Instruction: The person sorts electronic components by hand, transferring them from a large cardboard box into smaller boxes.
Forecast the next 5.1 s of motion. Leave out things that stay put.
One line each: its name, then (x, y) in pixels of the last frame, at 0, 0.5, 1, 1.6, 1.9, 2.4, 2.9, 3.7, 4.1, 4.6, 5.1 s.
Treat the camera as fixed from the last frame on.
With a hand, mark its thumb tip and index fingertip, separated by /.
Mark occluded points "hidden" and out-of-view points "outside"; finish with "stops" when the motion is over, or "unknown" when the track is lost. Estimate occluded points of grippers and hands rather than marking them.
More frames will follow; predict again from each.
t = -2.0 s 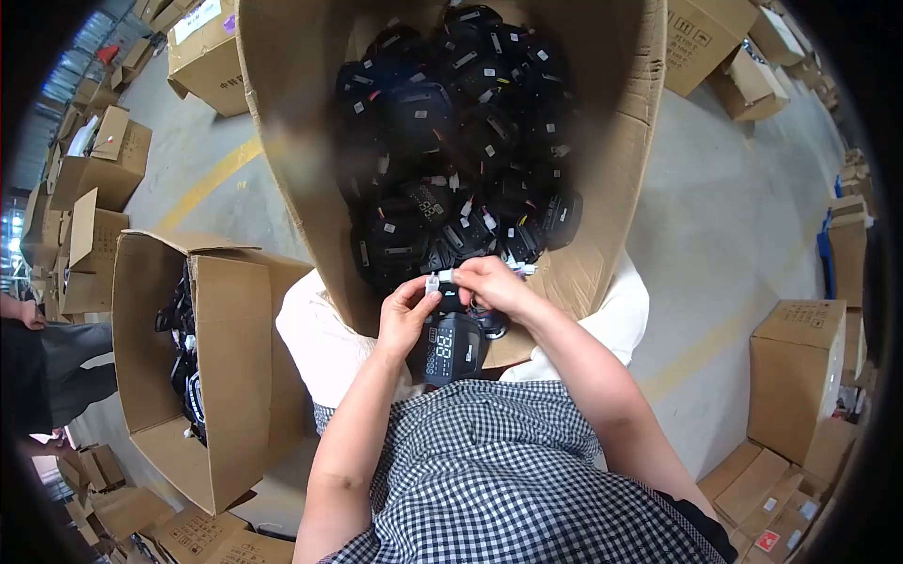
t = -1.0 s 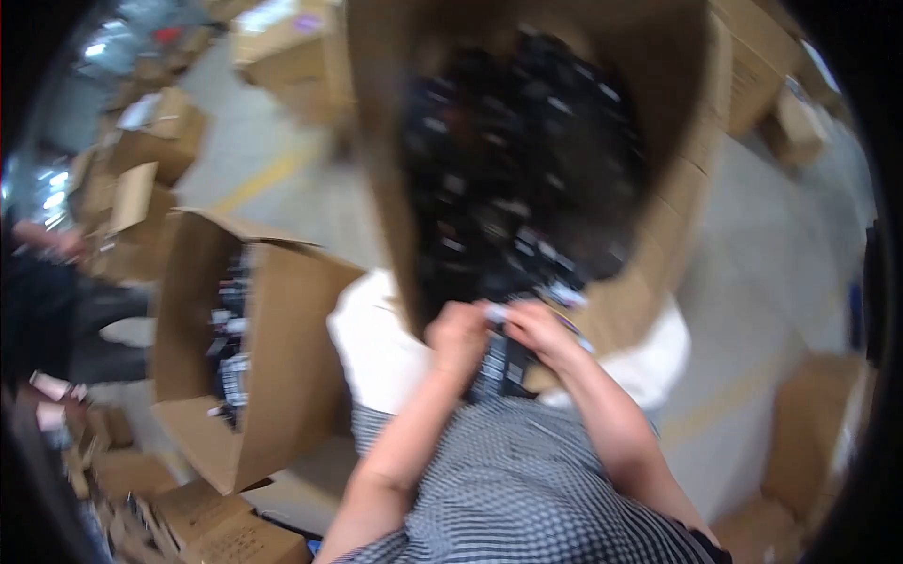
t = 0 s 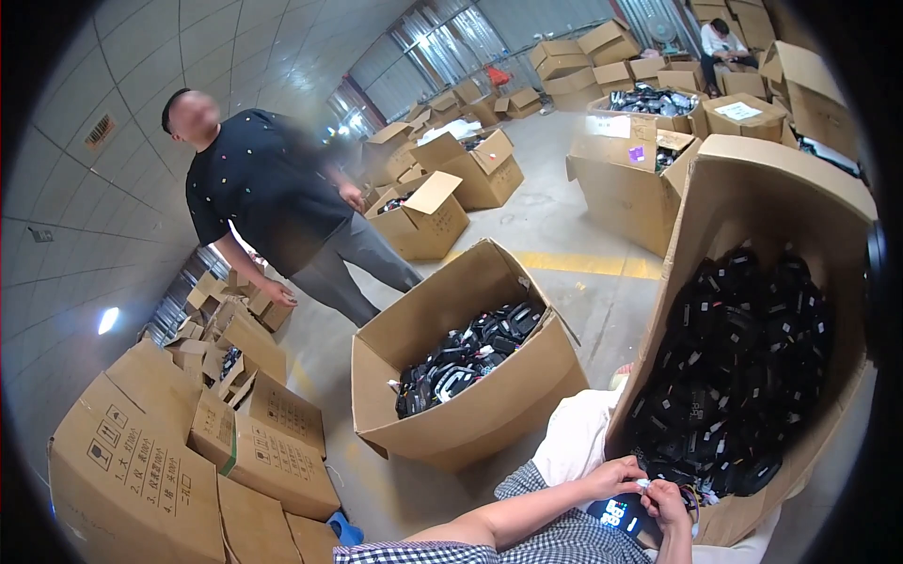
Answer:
black digital display unit: (618, 515) (620, 516) (619, 518) (623, 517) (621, 512) (622, 515) (533, 411) (267, 385) (253, 386) (270, 376) (277, 370)
multicolored test cable with white plugs: (687, 496) (691, 499) (689, 503) (697, 504) (688, 475) (695, 491) (699, 493) (700, 488) stops
left hand: (636, 489)/(644, 478) (637, 490)/(645, 479) (637, 493)/(645, 482) (634, 489)/(643, 481) (635, 469)/(639, 466) (643, 466)/(647, 464) (456, 374)/(484, 359) (218, 329)/(191, 340) (207, 323)/(175, 332) (222, 314)/(186, 319) (231, 307)/(193, 309)
right hand: (649, 485)/(645, 493) (650, 486)/(645, 493) (649, 490)/(644, 496) (651, 485)/(645, 496) (714, 425)/(713, 434) (713, 427)/(714, 430) (686, 495)/(688, 494) stops

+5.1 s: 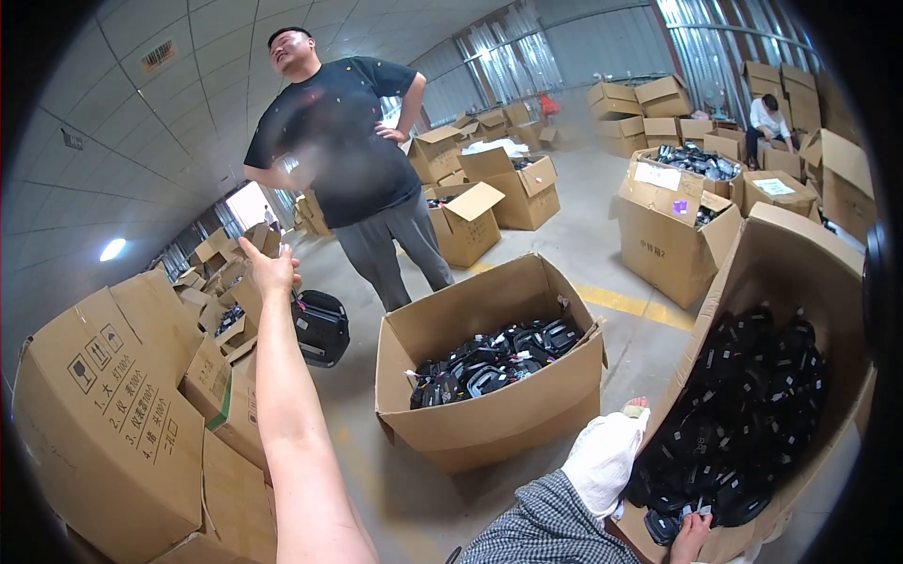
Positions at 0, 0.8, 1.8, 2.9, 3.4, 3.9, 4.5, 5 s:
black digital display unit: (319, 329) (462, 389) hidden hidden hidden hidden hidden hidden
multicolored test cable with white plugs: (696, 510) (696, 517) (698, 522) (693, 518) (687, 522) (679, 522) (686, 517) (714, 519)
black digital display unit: hidden hidden (660, 503) (653, 484) (652, 493) (651, 495) (655, 492) (686, 497)
left hand: (287, 250)/(241, 241) (508, 373)/(507, 369) (642, 524)/(652, 521) (623, 511)/(629, 513) (636, 535)/(642, 528) (628, 536)/(634, 536) (631, 531)/(633, 521) (646, 483)/(642, 489)
right hand: (687, 520)/(689, 514) (687, 525)/(689, 523) (668, 533)/(662, 533) (658, 534)/(651, 539) (649, 539)/(643, 546) (632, 549)/(621, 555) (668, 502)/(664, 508) (716, 513)/(701, 521)

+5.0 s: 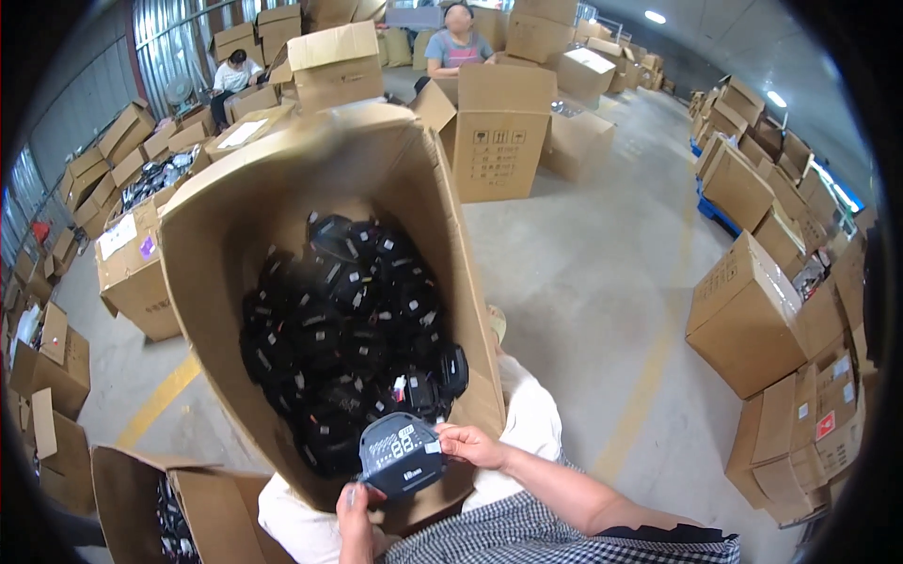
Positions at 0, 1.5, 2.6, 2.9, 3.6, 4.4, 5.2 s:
multicolored test cable with white plugs: (446, 434) (414, 452) (431, 424) (421, 429) (426, 439) (448, 498) (420, 462)
black digital display unit: (401, 454) (411, 511) outside outside hidden hidden hidden
black digital display unit: hidden hidden (408, 447) (416, 447) (414, 490) (361, 561) (406, 494)
left hand: (363, 487)/(369, 491) (387, 459)/(389, 459) (181, 554)/(175, 556) (199, 550)/(176, 545) (381, 493)/(383, 474) outside (356, 514)/(348, 496)
right hand: (440, 432)/(439, 447) (412, 452)/(414, 453) (422, 431)/(422, 435) (421, 417)/(420, 423) (436, 466)/(435, 472) (381, 554)/(384, 557) (392, 455)/(384, 454)

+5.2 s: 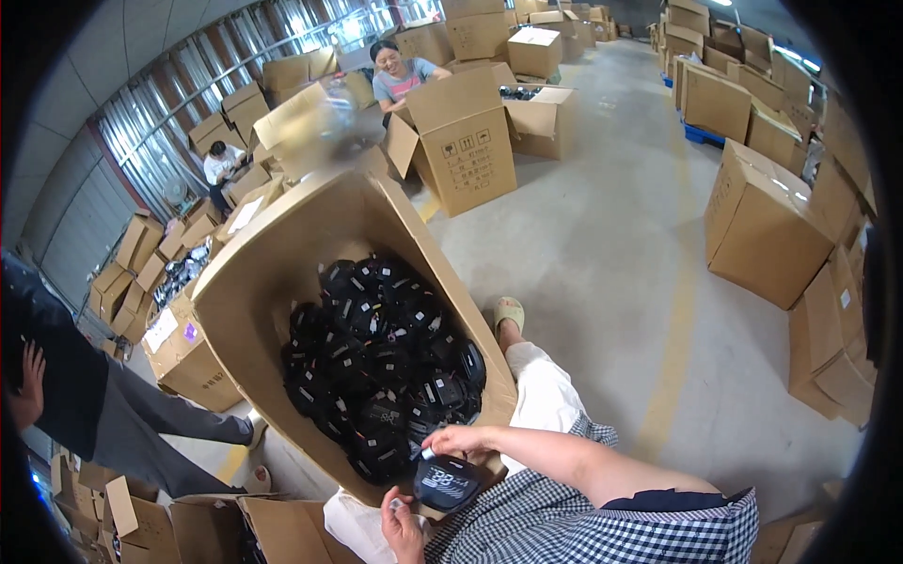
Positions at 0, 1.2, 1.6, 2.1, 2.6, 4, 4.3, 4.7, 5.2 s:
multicolored test cable with white plugs: (459, 454) (462, 465) (477, 419) (478, 439) (489, 431) (486, 433) (485, 438) (487, 437) (485, 450)
black digital display unit: (446, 484) (428, 487) (425, 481) (436, 466) hidden hidden (462, 454) (451, 465) (440, 472)
left hand: (396, 503)/(387, 489) (444, 503)/(440, 502) (435, 498)/(431, 497) (433, 486)/(418, 468) (459, 479)/(459, 469) (467, 486)/(472, 491) (465, 487)/(469, 496) (480, 495)/(481, 487) (468, 494)/(463, 488)
right hand: (430, 452)/(425, 454) (461, 436)/(466, 448) (450, 367)/(448, 370) (448, 481)/(447, 475) (461, 489)/(464, 486) (475, 489)/(484, 490) (475, 490)/(483, 493) (486, 482)/(488, 488) (491, 424)/(493, 429)

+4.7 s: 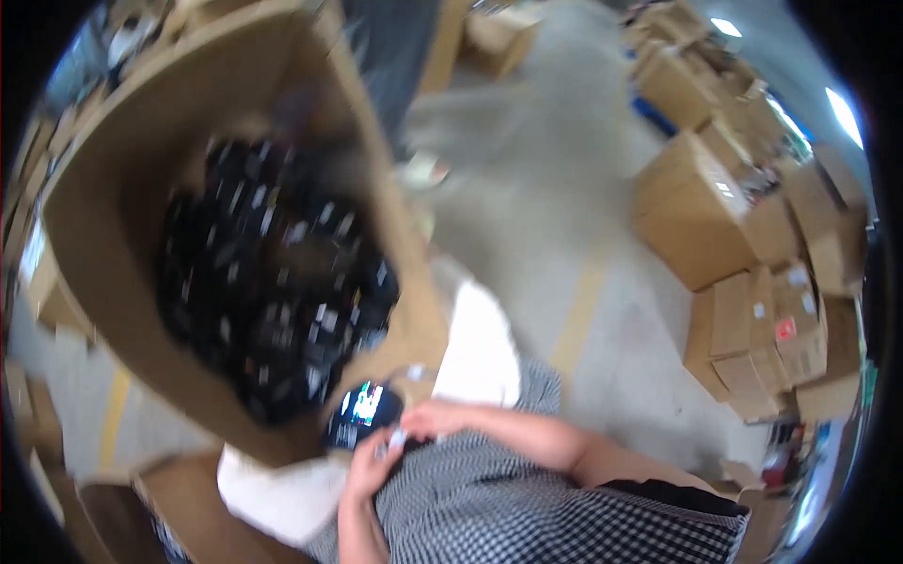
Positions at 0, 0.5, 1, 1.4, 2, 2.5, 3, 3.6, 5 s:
multicolored test cable with white plugs: (399, 376) (399, 393) (385, 352) (385, 364) (373, 381) (391, 397) (395, 434) (402, 385) (405, 404)
black digital display unit: (363, 413) (350, 422) (343, 418) (336, 416) (338, 416) (308, 420) (321, 427) (327, 423) (317, 436)
black digital display unit: (381, 286) (381, 286) (372, 276) (372, 310) (384, 356) (371, 392) (365, 415) (375, 411) (362, 411)
left hand: (401, 448)/(401, 438) (387, 448)/(380, 439) (382, 440)/(381, 438) (355, 432)/(360, 436) (339, 431)/(346, 430) (343, 449)/(329, 435) (375, 445)/(370, 437) (389, 457)/(386, 451) (374, 443)/(359, 439)
right hand: (403, 430)/(405, 436) (404, 363)/(406, 368) (370, 280)/(374, 277) (379, 328)/(380, 325) (401, 336)/(399, 342) (348, 354)/(343, 362) (380, 427)/(387, 423) (389, 436)/(393, 435) (414, 406)/(418, 418)

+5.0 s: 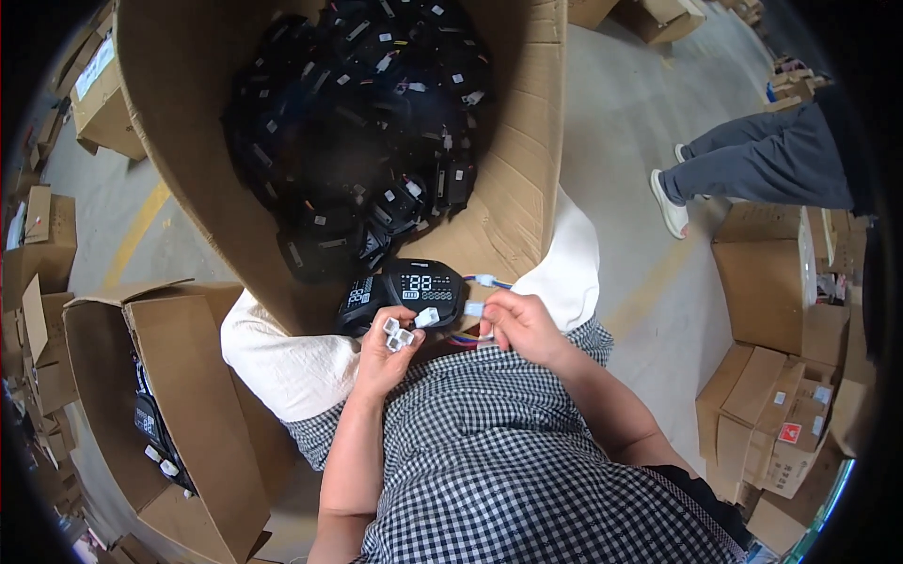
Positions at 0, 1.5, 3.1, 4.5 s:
multicolored test cable with white plugs: (477, 303) (440, 292) (444, 295) (456, 313)
black digital display unit: (363, 300) (137, 414) hidden hidden
black digital display unit: (423, 292) (161, 462) hidden hidden
left hand: (423, 332)/(408, 321) (140, 421)/(138, 423) (303, 101)/(292, 110) (444, 275)/(444, 245)
right hand: (486, 309)/(483, 323) (469, 311)/(464, 320) (424, 334)/(424, 345) (487, 368)/(480, 379)

